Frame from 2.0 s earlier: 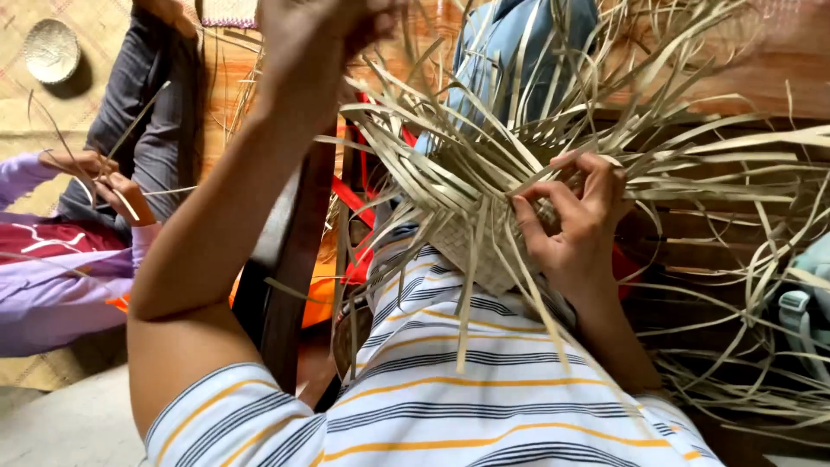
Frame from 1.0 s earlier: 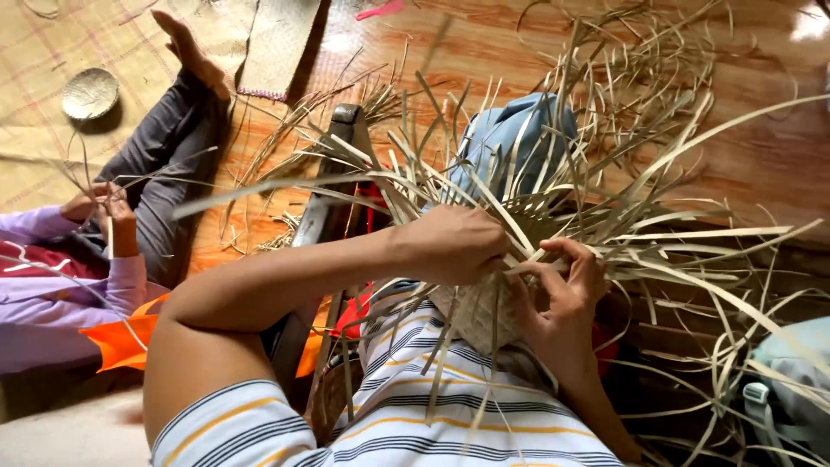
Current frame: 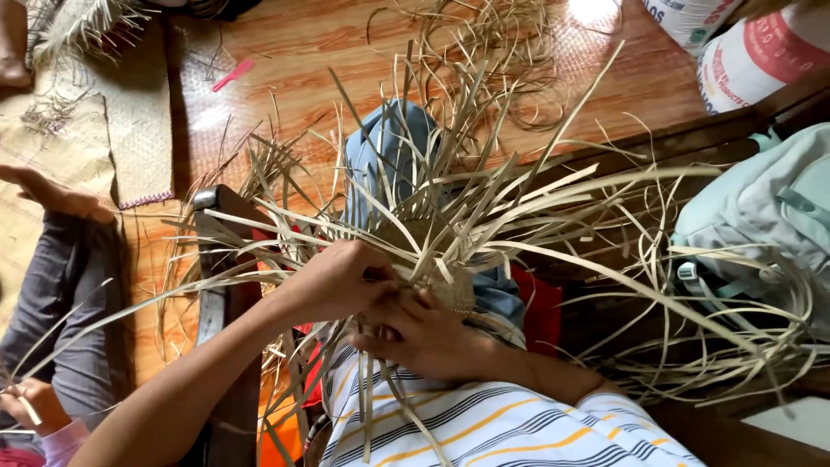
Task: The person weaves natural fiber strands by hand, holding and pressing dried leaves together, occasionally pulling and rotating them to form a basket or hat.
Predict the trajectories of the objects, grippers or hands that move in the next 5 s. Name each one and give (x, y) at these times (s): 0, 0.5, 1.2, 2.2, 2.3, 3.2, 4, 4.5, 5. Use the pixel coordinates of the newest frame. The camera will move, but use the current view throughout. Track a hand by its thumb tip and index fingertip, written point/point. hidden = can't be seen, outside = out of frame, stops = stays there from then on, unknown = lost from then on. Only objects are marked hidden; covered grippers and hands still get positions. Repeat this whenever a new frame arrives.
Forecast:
partly woven dried-leaf basket: (425, 275) (424, 268) (394, 278) (386, 284) (386, 284) (389, 277) (397, 272) (368, 287) (388, 281)
left hand: (392, 289)/(386, 291) (395, 272)/(384, 272) (393, 279)/(398, 272) (385, 280)/(394, 273) (387, 280)/(398, 271) (400, 271)/(398, 254) (399, 278)/(395, 272) (385, 285)/(392, 244) (384, 271)/(382, 269)
right hand: (372, 343)/(356, 338) (382, 350)/(381, 348) (403, 277)/(404, 259) (400, 275)/(402, 269) (400, 262)/(404, 257) (397, 289)/(400, 280) (420, 300)/(446, 297) (344, 306)/(337, 261) (408, 273)/(407, 246)

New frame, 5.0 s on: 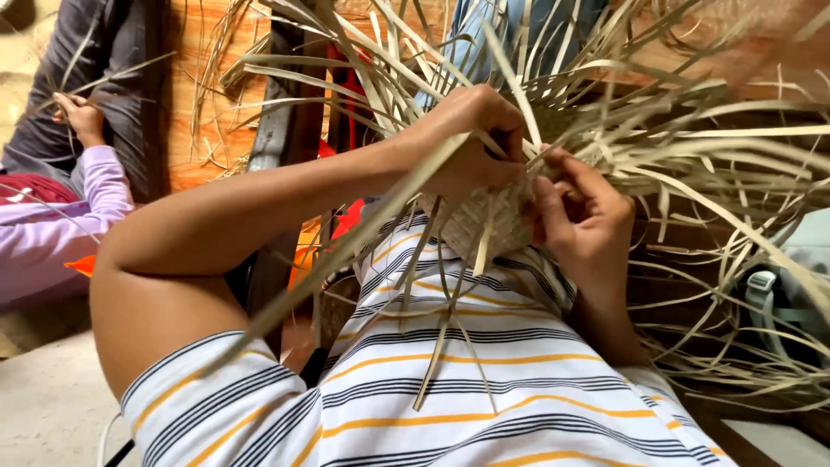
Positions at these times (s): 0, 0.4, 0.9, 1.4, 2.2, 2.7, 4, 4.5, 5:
left hand: (510, 174)/(511, 172) (506, 174)/(505, 169) (512, 180)/(500, 169) (513, 180)/(529, 153) (529, 174)/(542, 148) (522, 185)/(532, 152) (519, 184)/(528, 170) (528, 170)/(533, 154) (524, 165)/(526, 139)
right hand: (536, 188)/(544, 156) (534, 173)/(540, 171) (501, 203)/(508, 200) (530, 194)/(535, 176) (543, 185)/(558, 161) (506, 211)/(508, 208) (539, 202)/(550, 171) (538, 168)/(549, 152) (506, 188)/(516, 192)

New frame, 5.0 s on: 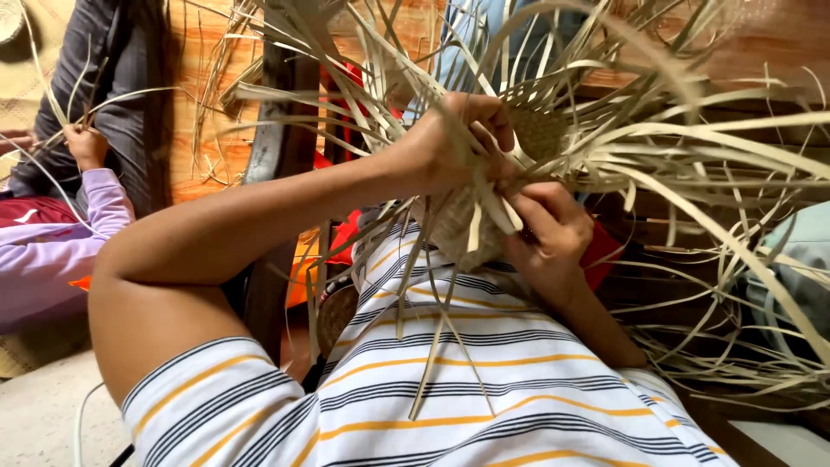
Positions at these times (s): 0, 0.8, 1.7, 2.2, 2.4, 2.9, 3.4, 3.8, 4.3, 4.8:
partly woven dried-leaf basket: (495, 188) (487, 204) (479, 207) (469, 212) (466, 208) (464, 205) (470, 200) (473, 199) (491, 197) (500, 199)
left hand: (509, 173)/(511, 148) (513, 178)/(517, 144) (498, 185)/(514, 169) (504, 184)/(515, 159) (514, 172)/(517, 149) (510, 111)/(501, 113) (489, 83)/(450, 52) (509, 139)/(517, 128) (510, 187)/(497, 180) (502, 188)/(505, 185)
right hand: (492, 196)/(502, 199) (519, 179)/(520, 183) (527, 174)/(534, 190) (471, 201)/(509, 184) (468, 203)/(523, 178) (476, 195)/(520, 176) (476, 190)/(516, 179) (483, 193)/(525, 168) (480, 199)/(540, 188) (523, 193)/(542, 178)

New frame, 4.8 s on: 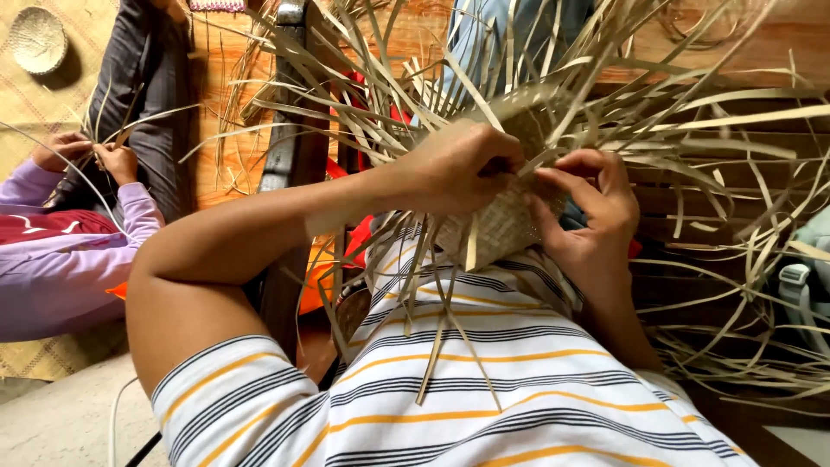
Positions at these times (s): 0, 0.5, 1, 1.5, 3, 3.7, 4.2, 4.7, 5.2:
left hand: (505, 183)/(508, 180) (510, 184)/(518, 184) (513, 193)/(527, 170) (506, 184)/(528, 161) (508, 186)/(512, 178) (508, 174)/(515, 166) (515, 176)/(521, 150) (508, 180)/(525, 144) (514, 181)/(529, 149)
right hand: (525, 188)/(543, 171) (517, 204)/(539, 179) (494, 230)/(503, 216) (526, 191)/(541, 173) (528, 208)/(538, 194) (525, 183)/(533, 170) (501, 201)/(505, 198) (520, 211)/(524, 189) (546, 177)/(559, 167)

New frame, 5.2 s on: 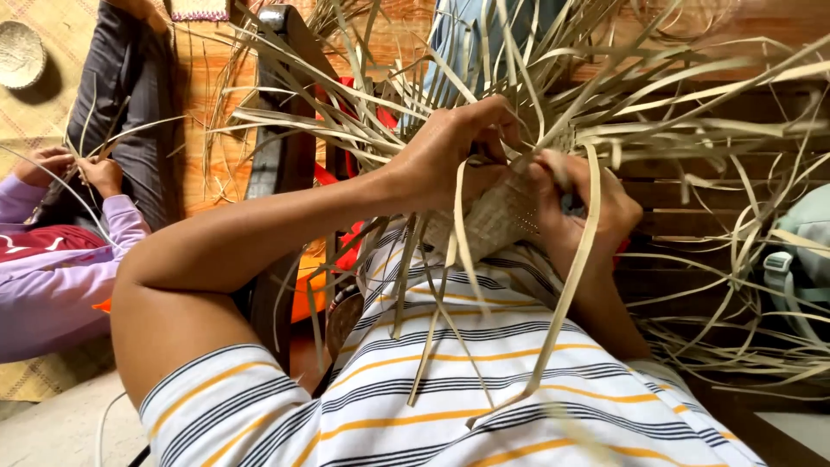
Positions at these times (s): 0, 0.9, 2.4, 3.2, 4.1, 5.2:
left hand: (501, 174)/(513, 141) (503, 173)/(507, 153) (505, 187)/(501, 188) (492, 173)/(488, 166) (497, 167)/(488, 168) (501, 180)/(503, 158)
right hand: (532, 168)/(544, 157) (488, 215)/(498, 198) (510, 204)/(516, 192) (466, 172)/(452, 131) (500, 188)/(500, 180) (516, 175)/(524, 170)

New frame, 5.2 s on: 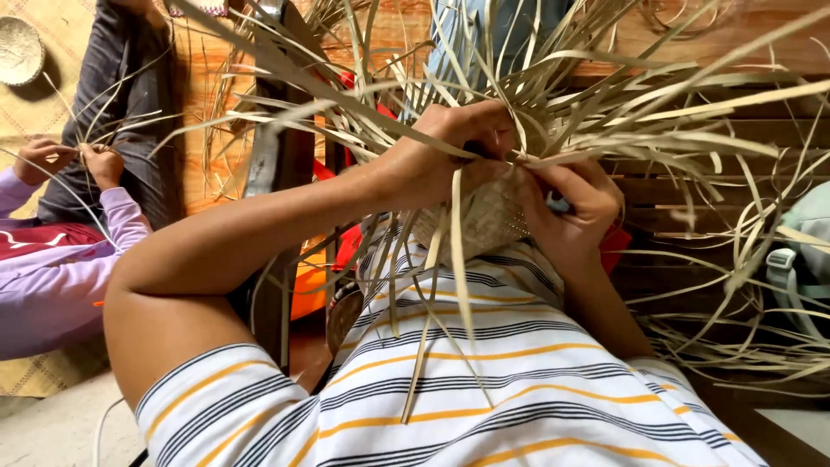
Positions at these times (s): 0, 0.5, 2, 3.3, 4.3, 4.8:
partly woven dried-leaf basket: (485, 184) (481, 187) (482, 187) (474, 185) (471, 184) (464, 183)
left hand: (502, 174)/(504, 151) (503, 169)/(516, 158) (492, 176)/(500, 165) (495, 171)/(489, 155) (494, 159)/(487, 160) (489, 150)/(480, 156)
right hand: (517, 168)/(525, 164) (505, 186)/(528, 160) (466, 259)/(449, 246) (489, 188)/(506, 184) (515, 139)/(509, 126) (486, 174)/(490, 169)

